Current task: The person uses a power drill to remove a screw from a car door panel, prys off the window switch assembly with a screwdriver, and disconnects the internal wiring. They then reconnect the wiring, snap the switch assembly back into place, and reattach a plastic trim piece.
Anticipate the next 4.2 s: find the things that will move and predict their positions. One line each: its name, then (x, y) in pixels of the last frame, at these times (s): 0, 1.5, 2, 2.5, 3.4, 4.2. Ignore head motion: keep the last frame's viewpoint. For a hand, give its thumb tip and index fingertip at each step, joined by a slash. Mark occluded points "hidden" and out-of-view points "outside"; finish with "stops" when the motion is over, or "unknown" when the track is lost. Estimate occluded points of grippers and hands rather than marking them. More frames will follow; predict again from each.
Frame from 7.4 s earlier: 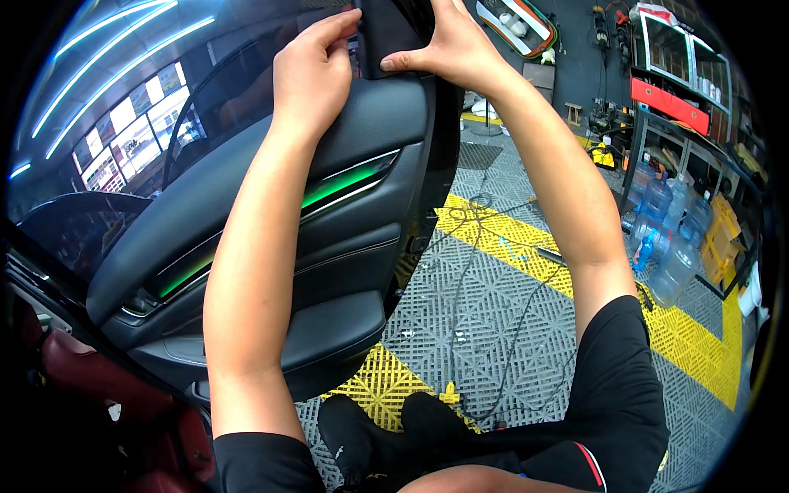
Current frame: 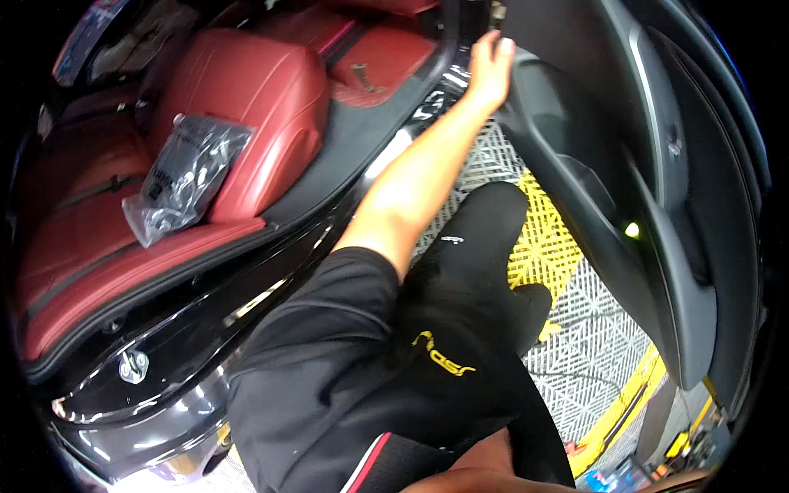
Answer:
flat metal pry tool: (362, 78) (362, 78) (362, 78) (362, 78) (363, 66) (394, 34)
left hand: (507, 42)/(491, 33) (398, 100)/(387, 102) (425, 43)/(409, 34) (561, 260)/(559, 204) (383, 61)/(378, 70) (406, 41)/(410, 53)
right hand: (726, 392)/(727, 384) (571, 490)/outside (513, 381)/(514, 383) (520, 355)/(526, 355) (495, 381)/(497, 384) (494, 362)/(480, 361)

